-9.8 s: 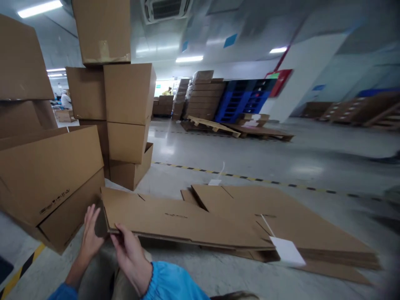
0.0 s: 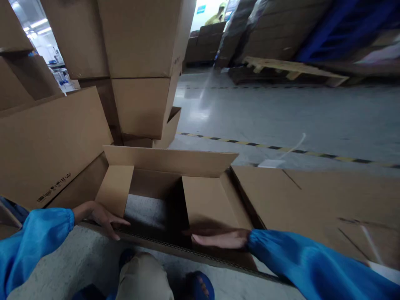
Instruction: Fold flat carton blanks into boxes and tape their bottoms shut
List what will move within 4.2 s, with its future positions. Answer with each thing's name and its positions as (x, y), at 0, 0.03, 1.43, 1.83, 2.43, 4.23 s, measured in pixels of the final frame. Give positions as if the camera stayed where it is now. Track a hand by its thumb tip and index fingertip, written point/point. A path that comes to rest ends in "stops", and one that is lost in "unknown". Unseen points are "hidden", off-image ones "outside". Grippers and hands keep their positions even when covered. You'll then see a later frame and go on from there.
brown cardboard carton: (168, 207) (168, 206) (151, 190) (154, 195) (162, 197) (159, 197)

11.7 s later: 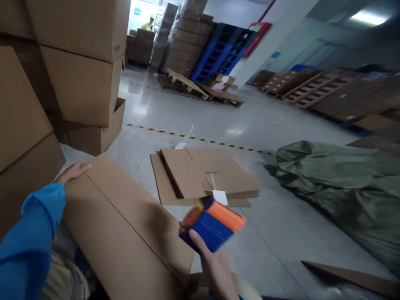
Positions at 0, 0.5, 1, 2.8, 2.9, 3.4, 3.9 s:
brown cardboard carton: (125, 225) (115, 211) (113, 188) (105, 185) stops
blue and orange tape dispenser: (212, 225) (104, 181) (98, 181) (111, 194) (108, 191) (106, 186) (105, 184)
left hand: (93, 167)/(89, 168) (97, 169)/(95, 173) (96, 156)/(98, 169) (80, 148)/(80, 155) (81, 151)/(80, 156) (83, 159)/(81, 166) (88, 167)/(87, 172)
right hand: (189, 229)/(187, 226) (99, 186)/(102, 194) (91, 184)/(100, 192) (102, 191)/(109, 208) (99, 188)/(107, 205) (97, 182)/(106, 198) (94, 181)/(104, 195)

